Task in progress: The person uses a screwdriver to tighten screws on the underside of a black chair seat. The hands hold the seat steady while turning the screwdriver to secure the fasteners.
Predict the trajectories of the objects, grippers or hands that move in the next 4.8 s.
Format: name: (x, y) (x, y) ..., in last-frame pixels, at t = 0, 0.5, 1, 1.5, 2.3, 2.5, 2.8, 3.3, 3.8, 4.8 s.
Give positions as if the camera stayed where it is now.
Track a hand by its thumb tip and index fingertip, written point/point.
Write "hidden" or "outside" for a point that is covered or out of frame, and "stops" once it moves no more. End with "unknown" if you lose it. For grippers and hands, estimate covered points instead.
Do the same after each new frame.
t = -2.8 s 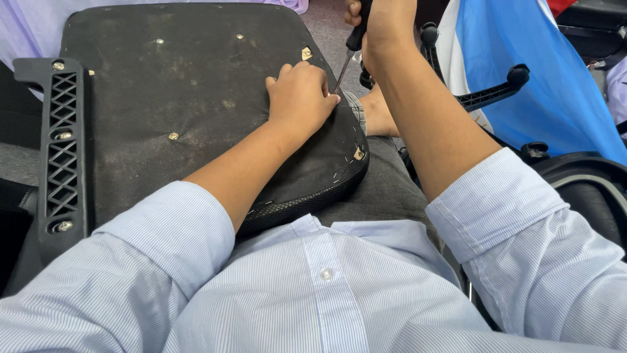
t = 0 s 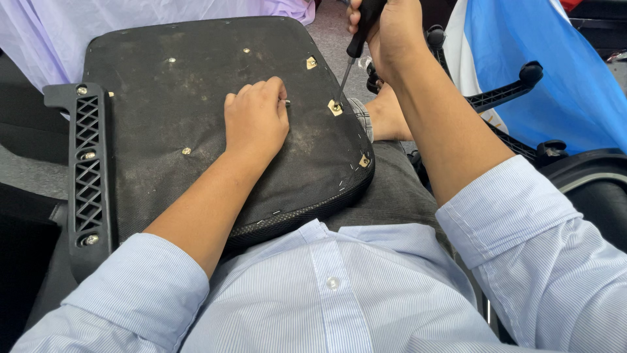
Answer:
left hand: (280, 103)/(281, 100) (283, 101)/(286, 99) (284, 109)/(284, 110) (287, 113)/(284, 109) (338, 111)/(334, 104) (339, 109)/(335, 104) (338, 109)/(335, 104) (338, 107)/(333, 103) (328, 110)/(323, 106) (293, 111)/(288, 102)

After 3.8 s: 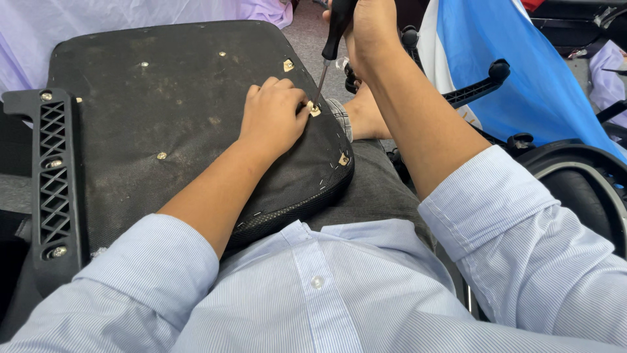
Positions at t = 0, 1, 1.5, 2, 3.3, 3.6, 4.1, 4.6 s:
left hand: (308, 111)/(303, 107) (273, 112)/(268, 103) (273, 111)/(269, 102) (273, 112)/(269, 103) (273, 113)/(267, 110) stops
right hand: outside outside outside/(339, 0) outside outside/(342, 2) outside outside/(332, 2) outside

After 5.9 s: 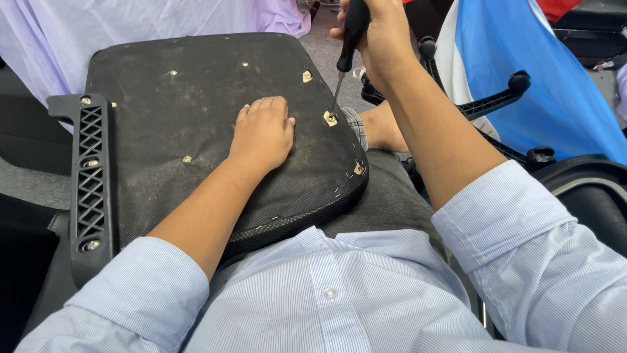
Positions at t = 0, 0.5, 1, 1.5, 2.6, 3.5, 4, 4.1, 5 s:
right hand: outside/(350, 1) outside outside/(339, 7) outside/(355, 7) outside/(344, 9) outside/(333, 12) outside/(342, 11) outside/(342, 13) outside/(334, 4)

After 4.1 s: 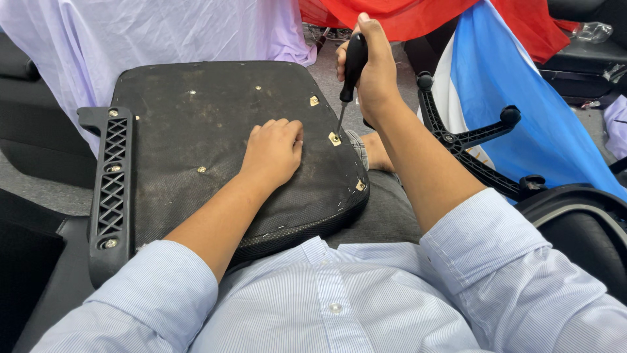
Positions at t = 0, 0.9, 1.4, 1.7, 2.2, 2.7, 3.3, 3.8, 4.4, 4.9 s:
right hand: (366, 20)/(353, 41) (370, 24)/(346, 34) (382, 21)/(368, 34) (384, 19)/(363, 33) (377, 24)/(368, 37) (379, 17)/(362, 29) (369, 15)/(350, 36) (372, 13)/(357, 36) (364, 24)/(360, 38) (367, 20)/(349, 39)

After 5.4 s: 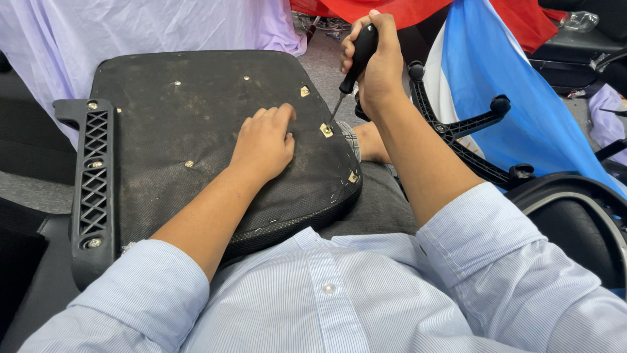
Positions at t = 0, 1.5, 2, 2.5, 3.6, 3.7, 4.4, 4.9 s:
black-handled screwdriver: (351, 78) (344, 74) (352, 75) (350, 75) (343, 77) (344, 77) (343, 78) (338, 82)
left hand: (289, 135)/(291, 123) (288, 134)/(283, 134) (289, 133)/(284, 134) (290, 135)/(285, 135) (287, 137)/(282, 137) stops
right hand: (375, 14)/(356, 37) (357, 7)/(353, 23) (382, 8)/(365, 20) (374, 6)/(353, 24) (357, 11)/(341, 30) (359, 10)/(349, 28) (364, 14)/(342, 30) (348, 21)/(337, 46)

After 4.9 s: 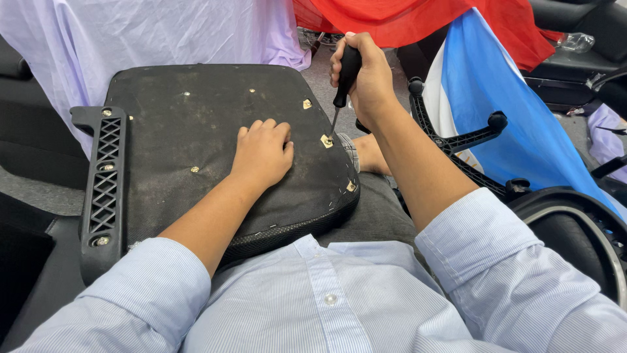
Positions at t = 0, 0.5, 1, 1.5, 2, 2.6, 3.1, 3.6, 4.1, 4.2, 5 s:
black-handled screwdriver: (343, 92) (360, 94) (352, 90) (353, 90) (353, 88) (352, 85) (353, 84) (364, 89) (356, 86) stops
right hand: (353, 35)/(342, 58) (384, 37)/(373, 56) (369, 30)/(359, 53) (368, 29)/(358, 52) (367, 29)/(358, 52) (373, 22)/(362, 39) (379, 22)/(356, 41) (400, 26)/(380, 47) (381, 23)/(361, 43) (385, 23)/(361, 46) (371, 23)/(356, 44)

